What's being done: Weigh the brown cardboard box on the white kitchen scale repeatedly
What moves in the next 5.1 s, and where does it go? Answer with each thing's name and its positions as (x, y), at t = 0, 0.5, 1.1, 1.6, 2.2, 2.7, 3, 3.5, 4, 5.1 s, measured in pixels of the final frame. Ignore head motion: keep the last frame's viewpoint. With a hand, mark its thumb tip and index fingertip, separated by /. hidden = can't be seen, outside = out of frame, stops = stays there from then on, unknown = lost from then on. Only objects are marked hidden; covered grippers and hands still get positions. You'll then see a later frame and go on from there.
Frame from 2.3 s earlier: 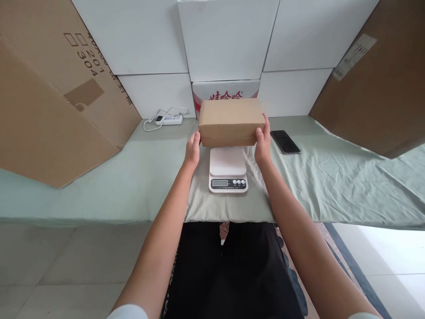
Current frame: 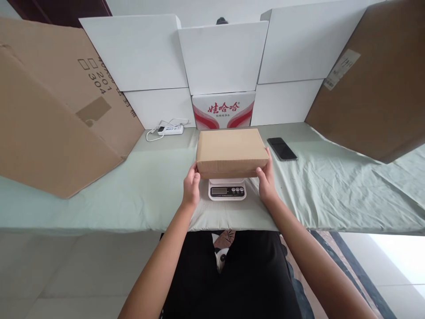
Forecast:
small brown cardboard box: (232, 153) (233, 146) (227, 139) (227, 138) (230, 143) (231, 151) (231, 150) (226, 136) (227, 139) (229, 135)
left hand: (197, 171)/(202, 159) (195, 161)/(203, 152) (202, 142)/(206, 143) (192, 142)/(196, 141) (194, 159)/(201, 149) (193, 168)/(201, 156) (193, 165)/(202, 154) (199, 142)/(204, 142) (200, 144)/(203, 144) (200, 155)/(206, 148)
right hand: (256, 167)/(260, 147) (262, 157)/(267, 137) (246, 139)/(250, 131) (249, 143)/(253, 129) (260, 153)/(261, 135) (263, 162)/(263, 144) (264, 158)/(264, 140) (248, 139)/(249, 128) (249, 141)/(253, 130) (254, 152)/(260, 133)

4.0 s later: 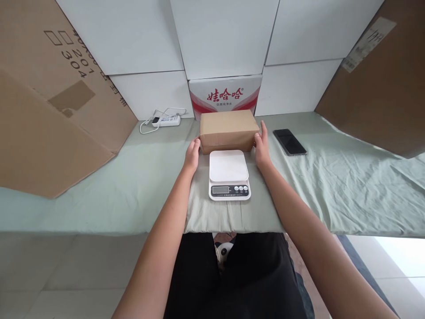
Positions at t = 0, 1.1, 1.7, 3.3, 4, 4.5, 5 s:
small brown cardboard box: (228, 130) (231, 126) (233, 148) (229, 130) (229, 124) (235, 148) (234, 149)
left hand: (198, 137)/(203, 137) (198, 151)/(205, 142) (197, 167)/(201, 154) (191, 135)/(197, 134) (198, 138)/(203, 134) (193, 171)/(201, 158) (191, 169)/(200, 156)
right hand: (254, 133)/(258, 121) (261, 147)/(268, 123) (266, 160)/(268, 139) unknown

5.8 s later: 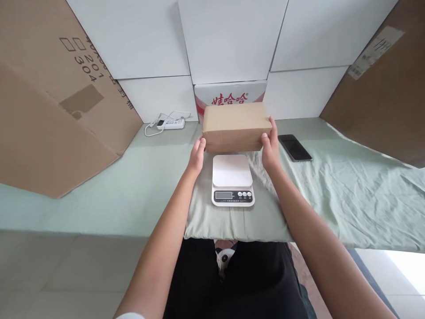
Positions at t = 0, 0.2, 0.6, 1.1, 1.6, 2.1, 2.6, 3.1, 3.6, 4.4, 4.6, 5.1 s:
small brown cardboard box: (236, 127) (235, 134) (234, 135) (234, 135) (234, 135) (241, 150) (240, 153) (245, 136) (233, 133) (234, 135) (237, 131) (238, 149)
left hand: (203, 136)/(209, 136) (206, 139)/(211, 140) (207, 139)/(209, 140) (207, 140)/(211, 139) (209, 140)/(212, 138) (203, 169)/(204, 153) (200, 173)/(200, 157) (195, 157)/(205, 144) (199, 140)/(208, 139) (199, 139)/(210, 138) (204, 141)/(212, 137) (197, 169)/(207, 156)
right hand: (264, 135)/(268, 116) (258, 137)/(261, 123) (258, 138)/(262, 125) (257, 139)/(261, 127) (256, 139)/(261, 125) (272, 164)/(279, 140) (275, 167)/(280, 145) (283, 152)/(287, 128) (257, 137)/(259, 125) (255, 139)/(254, 128) (259, 137)/(260, 123) (270, 165)/(274, 141)

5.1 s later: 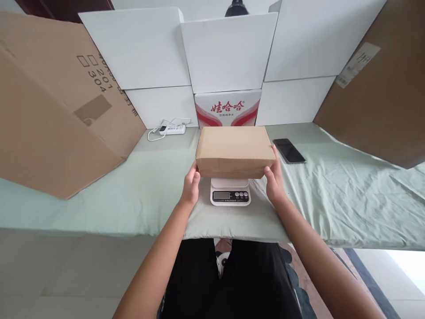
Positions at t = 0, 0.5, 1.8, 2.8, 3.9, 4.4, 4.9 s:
small brown cardboard box: (235, 152) (235, 156) (231, 139) (232, 140) (238, 154) (237, 155) (240, 124)
left hand: (196, 171)/(206, 159) (198, 173)/(204, 160) (203, 143)/(209, 144) (203, 143)/(206, 142) (204, 170)/(210, 158) (198, 170)/(205, 157) (194, 146)/(204, 135)
right hand: (264, 166)/(268, 145) (268, 166)/(269, 147) (255, 140)/(255, 131) (257, 143)/(256, 130) (270, 169)/(272, 147) (272, 168)/(273, 147) (286, 141)/(282, 114)

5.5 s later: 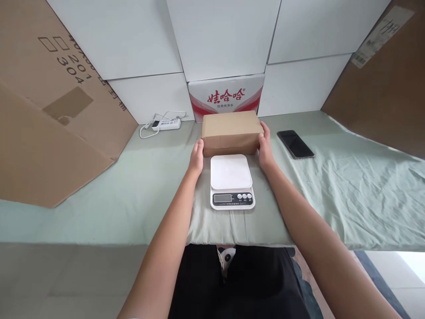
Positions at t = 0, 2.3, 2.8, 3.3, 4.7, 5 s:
small brown cardboard box: (232, 133) (233, 133) (233, 134) (233, 132) (240, 117) (231, 126)
left hand: (199, 137)/(205, 137) (198, 140)/(204, 137) (201, 140)/(206, 139) (201, 140)/(207, 136) (193, 146)/(197, 130) (202, 137)/(204, 136)

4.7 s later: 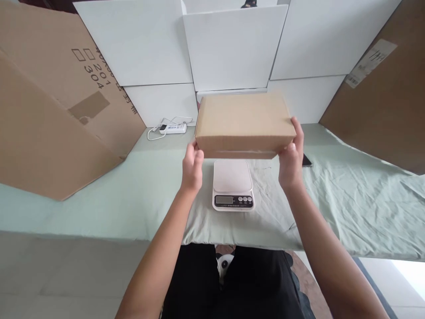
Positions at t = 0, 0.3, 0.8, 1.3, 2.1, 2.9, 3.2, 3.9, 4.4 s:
small brown cardboard box: (244, 126) (234, 133) (236, 140) (236, 140) (238, 133) (241, 157) (241, 157) (240, 122) (237, 139)
left hand: (202, 149)/(205, 135) (207, 142)/(208, 141) (210, 145)/(210, 145) (207, 145)/(209, 143) (207, 149)/(210, 139) (197, 174)/(198, 159) (200, 173)/(205, 160) (204, 143)/(209, 134) (208, 144)/(210, 144)
right hand: (286, 148)/(288, 117) (258, 143)/(261, 125) (259, 143)/(261, 133) (260, 143)/(264, 132) (264, 147)/(269, 125) (280, 170)/(287, 148) (277, 169)/(279, 147) (276, 134)/(276, 111) (260, 143)/(263, 130)

